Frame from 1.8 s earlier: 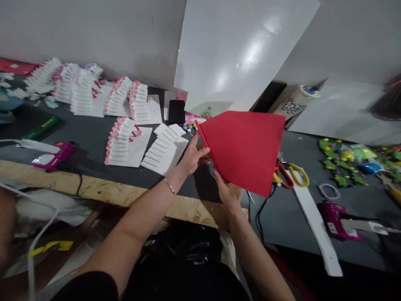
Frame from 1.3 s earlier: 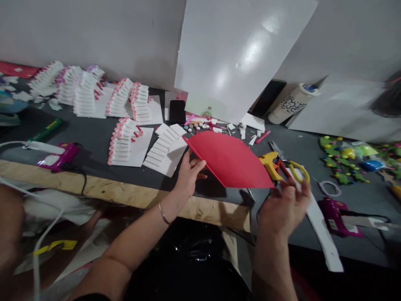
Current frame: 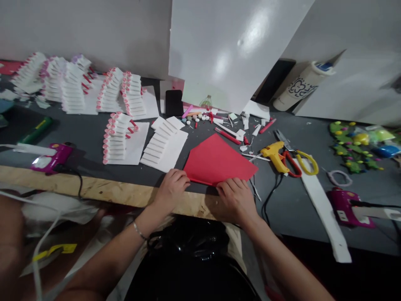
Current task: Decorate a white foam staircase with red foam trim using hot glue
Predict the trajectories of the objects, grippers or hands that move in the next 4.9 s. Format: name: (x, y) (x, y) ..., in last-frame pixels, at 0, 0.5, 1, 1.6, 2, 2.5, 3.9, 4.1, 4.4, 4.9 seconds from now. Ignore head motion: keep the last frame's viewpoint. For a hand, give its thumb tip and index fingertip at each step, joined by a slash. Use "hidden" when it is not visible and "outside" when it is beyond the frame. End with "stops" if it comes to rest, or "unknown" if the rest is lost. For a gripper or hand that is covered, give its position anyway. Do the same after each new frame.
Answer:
red foam sheet: (217, 161) (216, 160) (216, 160) (215, 157) (217, 151) (205, 147) (212, 139) (213, 143) (211, 138) (215, 142)
scissors with red and yellow handles: (294, 157) (294, 157) (294, 157) (294, 157) (294, 157) (294, 157) (327, 131) (313, 141) (289, 159) (225, 209)
left hand: (191, 181)/(191, 184) (189, 179)/(191, 181) (188, 177)/(189, 180) (199, 179)/(203, 181) (210, 179)/(208, 174) (195, 144)/(192, 139) (199, 140)/(196, 138) (199, 139)/(196, 137) (197, 136)/(194, 137) (201, 137)/(199, 137)
right hand: (219, 186)/(219, 190) (219, 185)/(217, 188) (219, 183)/(218, 187) (219, 183)/(217, 184) (223, 173)/(220, 175) (260, 165)/(258, 163) (315, 132)/(327, 132) unknown

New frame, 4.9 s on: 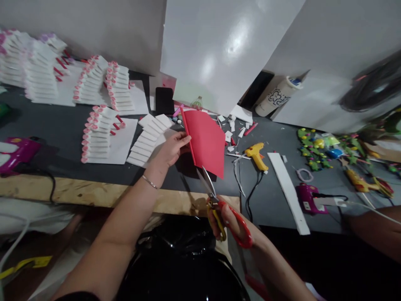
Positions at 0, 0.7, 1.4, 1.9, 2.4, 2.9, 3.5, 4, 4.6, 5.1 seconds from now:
red foam sheet: (206, 142) (207, 143) (208, 143) (209, 144) (211, 144) (213, 146) (215, 154) (213, 156) (215, 158) (212, 153)
scissors with red and yellow handles: (217, 206) (213, 199) (213, 198) (214, 199) (215, 198) (214, 196) (213, 199) (213, 198) stops
left hand: (193, 137)/(191, 137) (195, 140)/(192, 138) (196, 139)/(191, 137) (196, 139)/(192, 137) (197, 141)/(193, 139) (197, 141)/(194, 140) (193, 135)/(189, 139) (194, 136)/(190, 139) (196, 138)/(192, 142) (199, 141)/(194, 144)
right hand: (222, 205)/(213, 216) (211, 201)/(206, 205) (210, 202)/(204, 197) (210, 202)/(205, 198) (205, 202)/(205, 197) stops

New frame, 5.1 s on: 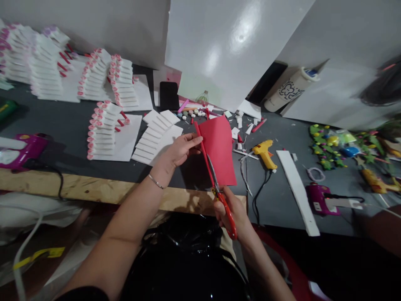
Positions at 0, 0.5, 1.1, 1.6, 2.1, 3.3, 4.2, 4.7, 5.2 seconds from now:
red foam sheet: (219, 150) (221, 147) (222, 151) (221, 152) (223, 151) (228, 141) stops
scissors with red and yellow handles: (219, 195) (222, 193) (223, 194) (223, 193) (223, 191) (219, 171) (220, 167) (221, 163) (220, 161)
left hand: (206, 138)/(200, 142) (207, 139)/(200, 142) (209, 141)/(203, 142) (209, 142)/(201, 142) (209, 142)/(200, 143) (216, 144)/(208, 144) (217, 152)/(211, 149) (218, 155)/(212, 154) (219, 158)/(212, 156)
right hand: (210, 202)/(211, 195) (211, 199)/(218, 192) (216, 200)/(222, 193) (213, 199)/(219, 192) (214, 197)/(220, 190) (211, 173)/(217, 172) (210, 168)/(218, 167) (212, 165)/(219, 165) (212, 163)/(219, 162)

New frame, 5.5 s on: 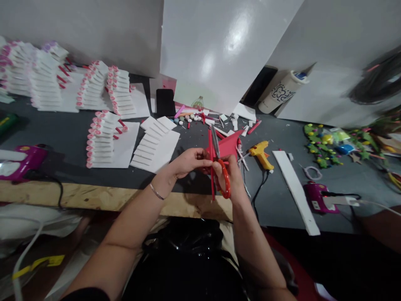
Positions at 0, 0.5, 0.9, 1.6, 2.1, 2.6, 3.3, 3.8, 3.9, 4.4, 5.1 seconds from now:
red foam sheet: (229, 146) (248, 114) (221, 133) stops
thin rolled red foam strip: (212, 162) (199, 149) (191, 143) (274, 151) (227, 161) (245, 158) (268, 123) (270, 115) (271, 113) (254, 112) (254, 116)
scissors with red and yellow handles: (220, 161) (272, 142) (227, 171) (229, 173) (226, 171) (234, 166) (256, 132) (258, 127) (259, 126) (247, 127) (242, 123)
plain white foam staircase: (154, 146) (154, 146) (154, 146) (154, 146) (159, 149) (161, 152) (177, 158) (182, 155) (182, 154) (185, 156) (180, 153)
left hand: (215, 165)/(209, 161) (201, 146)/(202, 144) (195, 138)/(196, 143) (204, 159)/(202, 165) (176, 171)/(173, 158) (171, 174)/(177, 163) (168, 187)/(183, 182) (162, 181)/(180, 178) (163, 181)/(180, 179) (165, 183)/(181, 182) (165, 181)/(179, 177)
right hand: (210, 161)/(219, 162) (260, 135)/(271, 129) (229, 181)/(226, 169) (281, 148)/(269, 153) (222, 183)/(222, 174) (234, 178)/(237, 168) (252, 141)/(257, 131) (257, 133)/(261, 125) (258, 131)/(262, 123) (247, 134)/(249, 127) (233, 147)/(241, 127)

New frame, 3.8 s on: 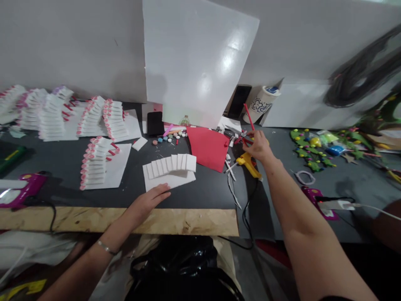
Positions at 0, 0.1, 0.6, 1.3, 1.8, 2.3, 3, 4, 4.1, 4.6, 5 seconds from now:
thin rolled red foam strip: (253, 127) (253, 125) (237, 126) (229, 132) (206, 178) (196, 167) (191, 168) (185, 163) (183, 163) (172, 160) (177, 159)
scissors with red and yellow handles: (243, 139) (244, 137) (233, 139) (225, 137) stops
left hand: (153, 199)/(171, 194) (153, 198)/(171, 195) (156, 200)/(172, 198) (156, 198)/(170, 193) (158, 182)/(164, 179) (171, 185)/(173, 188) (172, 185)/(175, 187) (183, 173)/(184, 174) (182, 173)/(182, 174) (176, 168)/(175, 169) (180, 168)/(179, 168)
right hand: (244, 144)/(246, 136) (245, 142)/(247, 135) (235, 146)/(235, 139) (215, 161)/(219, 142) (206, 177)/(199, 180) (192, 170)/(189, 171) (183, 182)/(182, 184) (184, 180)/(182, 182) (184, 180)/(182, 183) (186, 181)/(183, 181) (187, 181)/(185, 182)

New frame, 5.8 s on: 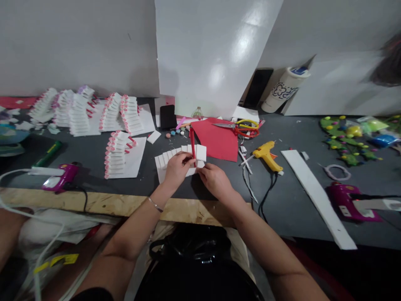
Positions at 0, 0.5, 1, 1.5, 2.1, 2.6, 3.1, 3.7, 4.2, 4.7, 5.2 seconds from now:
thin rolled red foam strip: (193, 146) (198, 150) (196, 148) (194, 147) (194, 147) (199, 149) (202, 147) (200, 147) (197, 145) (181, 156) (209, 158)
left hand: (194, 159)/(193, 159) (196, 163)/(195, 163) (195, 164)/(194, 164) (194, 162)/(192, 163) (194, 162)/(192, 163) (199, 163)/(198, 164) (196, 164)/(195, 165) (195, 164)/(194, 165) (200, 156)/(200, 155) (183, 154)/(180, 153) (178, 159)/(181, 152)
right hand: (199, 172)/(197, 173) (200, 172)/(197, 173) (200, 173)/(197, 173) (200, 173)/(197, 173) (199, 167)/(198, 168) (200, 167)/(199, 167) (201, 166)/(201, 168) (200, 166)/(200, 168) (200, 166)/(200, 168) (207, 173)/(206, 174) (238, 155)/(235, 156)

